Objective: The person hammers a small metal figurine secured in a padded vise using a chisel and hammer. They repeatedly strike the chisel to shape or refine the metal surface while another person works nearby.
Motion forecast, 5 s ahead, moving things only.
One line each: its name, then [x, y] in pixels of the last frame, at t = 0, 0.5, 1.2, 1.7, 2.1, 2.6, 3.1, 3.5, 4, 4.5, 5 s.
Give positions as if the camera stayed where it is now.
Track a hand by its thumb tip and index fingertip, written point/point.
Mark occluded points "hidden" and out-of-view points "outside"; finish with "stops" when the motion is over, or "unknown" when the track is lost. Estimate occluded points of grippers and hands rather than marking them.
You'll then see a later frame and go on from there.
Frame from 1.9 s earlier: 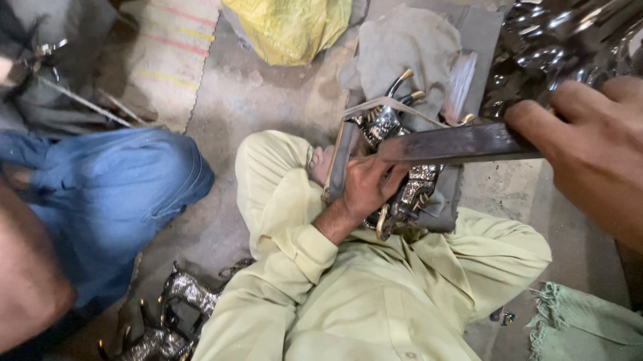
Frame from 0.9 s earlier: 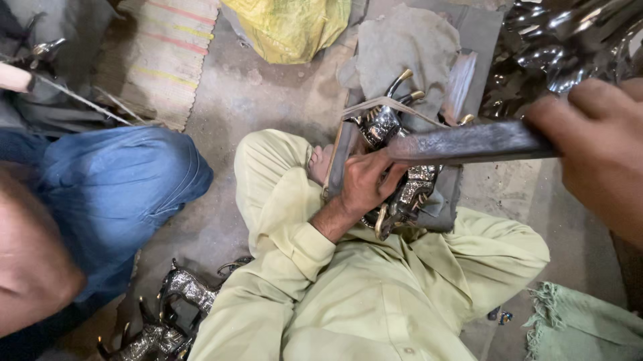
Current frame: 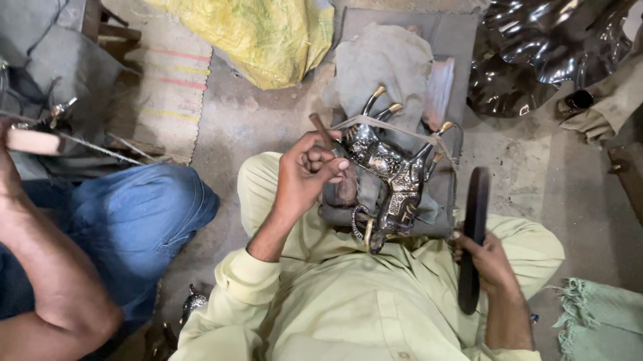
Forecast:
dark wooden mallet stick: [473, 241] [483, 212] [515, 155] [504, 140] [511, 134] [530, 114] [512, 147] [516, 153] [514, 138] [544, 123] [518, 147]
small brown-handled chisel: [325, 136] [432, 121] [440, 135] [430, 127] [431, 124] [434, 128] [433, 134] [437, 135] [433, 127] [436, 131] [435, 133]
left hand: [344, 162]/[339, 134] [420, 151]/[435, 116] [419, 154]/[436, 127] [420, 151]/[428, 124] [418, 151]/[424, 126] [417, 152]/[427, 127] [418, 155]/[431, 129] [421, 155]/[436, 130] [417, 153]/[428, 125] [416, 154]/[433, 126] [420, 155]/[438, 129]
right hand: [449, 230]/[451, 223] [467, 211]/[462, 194] [509, 173]/[517, 138] [497, 153]/[505, 124] [506, 146]/[512, 118] [503, 139]/[516, 120] [504, 156]/[512, 132] [507, 158]/[513, 139] [499, 148]/[514, 138] [510, 140]/[527, 129] [513, 152]/[519, 136]

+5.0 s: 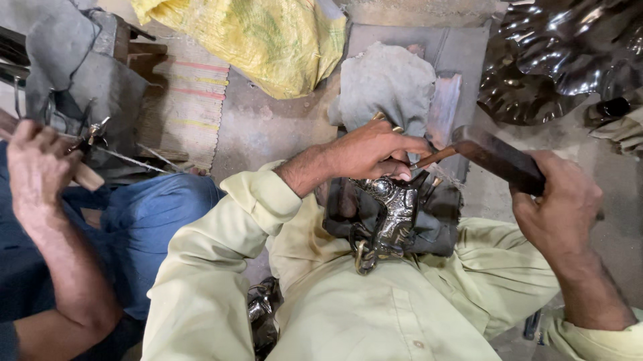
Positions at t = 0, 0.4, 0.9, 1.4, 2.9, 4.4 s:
dark wooden mallet stick: [522, 170] [542, 176] [524, 178] [527, 180] [535, 167] [491, 208]
left hand: [414, 180]/[433, 156] [413, 181]/[434, 157] [408, 180]/[429, 158] [404, 181]/[425, 161] [402, 177]/[419, 153] [414, 176]/[419, 147]
right hand: [518, 175]/[524, 160] [514, 176]/[535, 158] [525, 188]/[533, 171] [526, 191]/[537, 174] [510, 171]/[536, 157] [468, 221]/[471, 203]

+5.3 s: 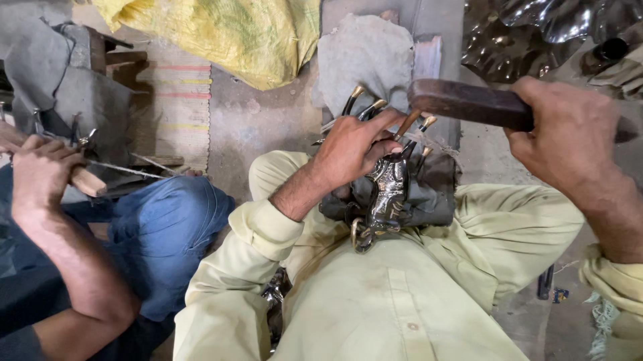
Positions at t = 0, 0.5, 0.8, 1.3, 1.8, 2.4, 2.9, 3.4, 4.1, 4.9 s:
dark wooden mallet stick: [512, 110] [514, 120] [509, 128] [516, 134] [531, 113] [524, 147] [519, 155] [541, 150] [532, 164] [521, 180]
small brown-handled chisel: [405, 125] [403, 130] [419, 129] [420, 130] [422, 131] [414, 135] [419, 149] [421, 148] [418, 151] [418, 161]
left hand: [400, 146]/[403, 119] [397, 151]/[397, 125] [405, 156]/[413, 122] [408, 155]/[414, 127] [406, 153]/[416, 125] [403, 155]/[409, 131] [404, 167]/[414, 144] [403, 166]/[415, 143] [401, 170]/[414, 145] [398, 174]/[415, 155]
right hand: [515, 122]/[519, 103] [518, 131]/[523, 108] [501, 149]/[514, 129] [511, 136]/[521, 124] [501, 137]/[522, 125] [518, 155]/[524, 136] [520, 158]/[527, 147] [516, 149]/[535, 134] [524, 171]/[527, 154] [521, 185]/[519, 163]

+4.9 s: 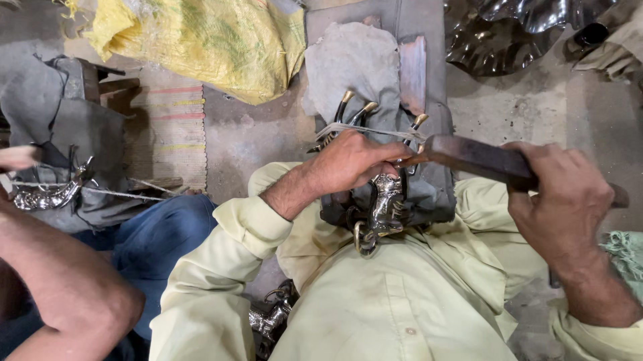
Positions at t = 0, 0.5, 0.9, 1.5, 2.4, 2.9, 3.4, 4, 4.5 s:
dark wooden mallet stick: [517, 168] [536, 158] [561, 167] [470, 205] [463, 130] [414, 82] [414, 78] [413, 57] [428, 68]
small brown-handled chisel: [414, 159] [415, 160] [413, 158] [335, 122] [344, 142] [342, 141] [342, 142] [345, 139] [350, 134]
left hand: [396, 174]/[410, 153] [396, 174]/[411, 154] [395, 174]/[411, 152] [354, 148]/[347, 121] [359, 156]/[343, 142] [356, 155]/[341, 141] [356, 156]/[341, 142] [358, 154]/[340, 139] [362, 152]/[344, 131]
right hand: [518, 173]/[513, 151] [508, 167]/[537, 150] [520, 169]/[536, 148] [447, 214]/[455, 203] [455, 164]/[461, 136] [429, 92]/[416, 68] [428, 90]/[419, 71] [430, 77]/[425, 44] [443, 84]/[429, 50]

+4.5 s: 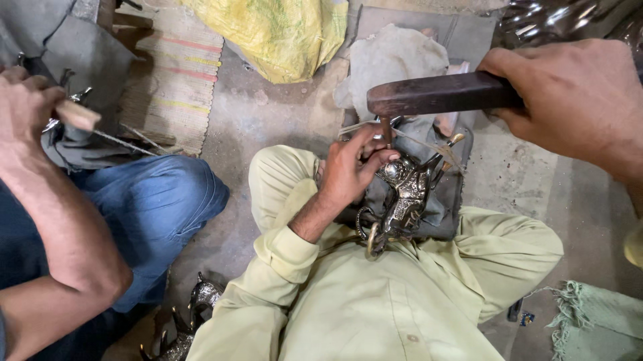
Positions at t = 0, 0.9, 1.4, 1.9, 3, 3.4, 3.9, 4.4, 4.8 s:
dark wooden mallet stick: [487, 90] [488, 90] [486, 96] [530, 91] [516, 108] [521, 124] [529, 132] [554, 117] [530, 139]
small brown-handled chisel: [387, 134] [390, 132] [383, 132] [408, 128] [407, 127] [424, 130] [429, 133] [430, 132] [423, 129]
left hand: [394, 154]/[382, 130] [395, 153]/[387, 128] [392, 146]/[385, 125] [400, 150]/[405, 124] [402, 150]/[404, 125] [413, 156]/[425, 125] [414, 158]/[427, 127] [414, 158]/[426, 128] [413, 150]/[425, 118]
right hand: [498, 108]/[493, 73] [504, 106]/[505, 77] [511, 107]/[505, 84] [521, 113]/[536, 92] [526, 123]/[531, 100] [519, 147]/[528, 125] [531, 147]/[540, 134] [534, 147]/[559, 131] [536, 156]/[542, 134]

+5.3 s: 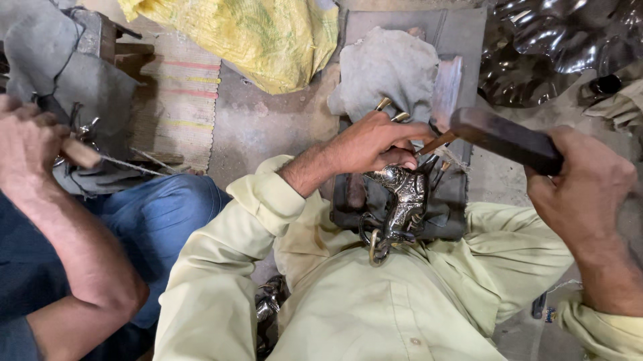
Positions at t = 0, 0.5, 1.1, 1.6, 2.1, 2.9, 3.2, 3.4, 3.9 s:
dark wooden mallet stick: [532, 148] [549, 146] [528, 159] [484, 211] [534, 215] [561, 217] [521, 216] [523, 211] [529, 230]
small brown-handled chisel: [435, 144] [438, 143] [433, 141] [440, 134] [452, 165] [453, 168] [452, 167] [454, 165] [455, 179]
left hand: [417, 166]/[434, 138] [420, 167]/[436, 140] [415, 161]/[431, 135] [422, 162]/[442, 132] [422, 180]/[448, 159] [422, 181]/[451, 161] [421, 180]/[450, 160] [421, 176]/[445, 157] [421, 187]/[452, 169]
right hand: [525, 157]/[542, 145] [531, 157]/[552, 149] [539, 177]/[544, 156] [468, 219]/[465, 203] [495, 213]/[518, 210] [519, 217]/[553, 203] [518, 229]/[544, 204] [514, 224]/[537, 201] [493, 226]/[518, 225]

